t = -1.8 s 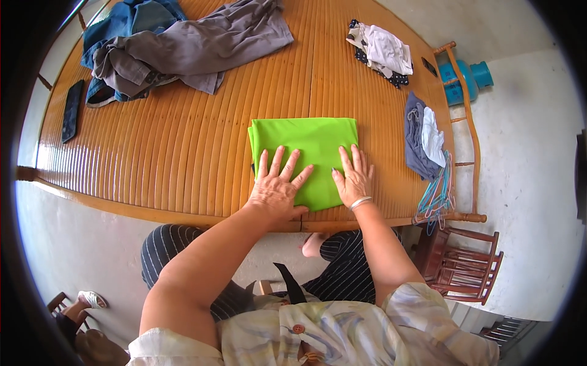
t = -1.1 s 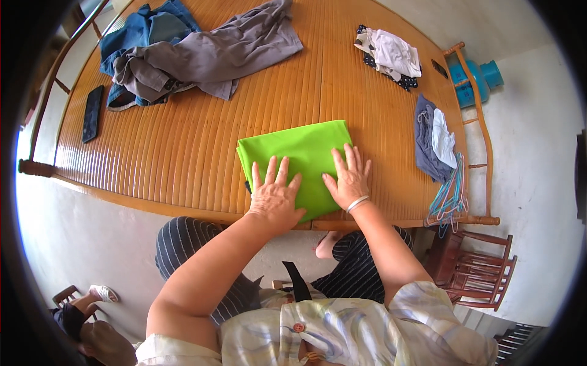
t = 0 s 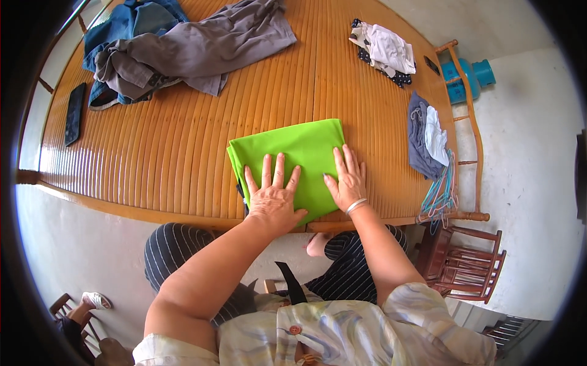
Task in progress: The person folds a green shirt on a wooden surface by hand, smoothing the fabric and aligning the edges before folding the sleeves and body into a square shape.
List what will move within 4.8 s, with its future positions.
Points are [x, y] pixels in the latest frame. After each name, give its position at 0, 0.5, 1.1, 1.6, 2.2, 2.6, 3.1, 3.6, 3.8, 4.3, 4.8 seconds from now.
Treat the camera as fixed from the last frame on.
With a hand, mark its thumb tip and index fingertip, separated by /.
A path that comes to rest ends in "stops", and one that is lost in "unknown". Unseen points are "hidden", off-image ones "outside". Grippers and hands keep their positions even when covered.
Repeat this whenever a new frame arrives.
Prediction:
left hand: [305, 210]/[295, 167] [301, 211]/[292, 168] outside outside outside/[223, 363] outside/[218, 361] outside/[217, 350] outside/[222, 340] outside/[228, 337] outside/[254, 341] [339, 234]/[338, 204]

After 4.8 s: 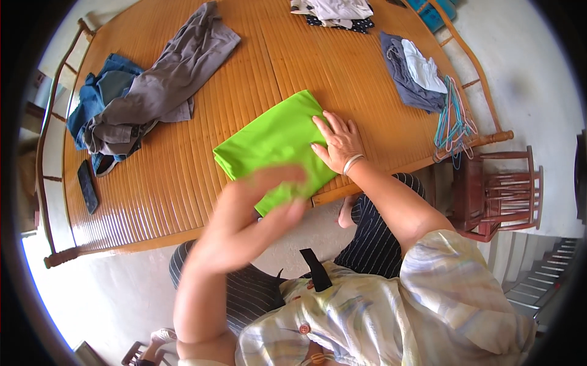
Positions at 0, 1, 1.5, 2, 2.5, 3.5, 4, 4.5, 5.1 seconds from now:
folded green shirt: [278, 153] [268, 164] [272, 162] [272, 162] [273, 158] [281, 148] [302, 149] [276, 140] [263, 143]
left hand: [300, 210]/[300, 177] [270, 169]/[238, 138] [268, 173]/[236, 144] [293, 194]/[267, 154] [293, 192]/[265, 152] unknown
right hand: [315, 145]/[317, 117] [274, 126]/[271, 94] [284, 118]/[288, 84] [291, 160]/[289, 129] [320, 139]/[328, 111] [332, 134]/[336, 136] [369, 121]/[364, 101] [319, 62]/[315, 65] [270, 133]/[265, 106]

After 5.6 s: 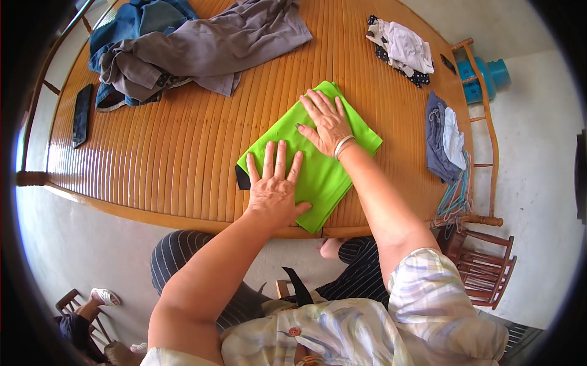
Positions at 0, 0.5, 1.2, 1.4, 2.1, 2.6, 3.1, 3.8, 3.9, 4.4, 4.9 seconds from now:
left hand: [308, 203]/[297, 153] [306, 205]/[298, 154] [318, 230]/[319, 181] [326, 240]/[332, 198] [315, 248]/[323, 207] [318, 238]/[321, 202] unknown
right hand: [298, 127]/[304, 96] [334, 114]/[344, 92] [343, 147]/[352, 121] [331, 158]/[339, 133] [334, 158]/[341, 132] [313, 123]/[320, 99] [323, 124]/[331, 96] [302, 117]/[310, 90] [301, 117]/[309, 90] [333, 148]/[342, 122] [347, 144]/[355, 117]

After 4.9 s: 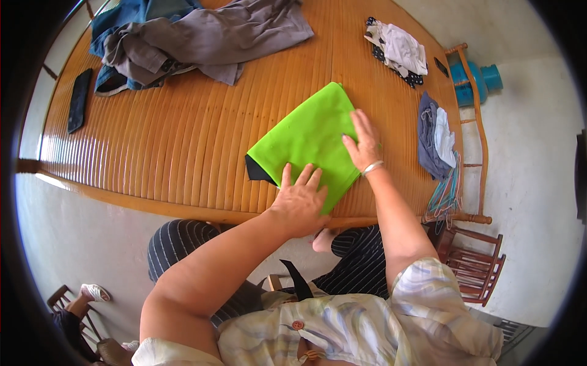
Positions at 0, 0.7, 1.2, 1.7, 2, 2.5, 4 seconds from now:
folded green shirt: [313, 147] [321, 170] [310, 147] [315, 146] [318, 160] [315, 163] [320, 158]
left hand: [326, 218]/[322, 187] [317, 226]/[305, 207] [335, 234]/[336, 206] [296, 191]/[282, 155] [309, 202]/[291, 186] [303, 182]/[295, 137] [320, 237]/[333, 205]
right hand: [344, 137]/[353, 112] [355, 163]/[356, 153] [338, 119]/[340, 98] [340, 180]/[361, 159] [357, 156]/[365, 134] [319, 144]/[333, 114] [336, 146]/[342, 121]

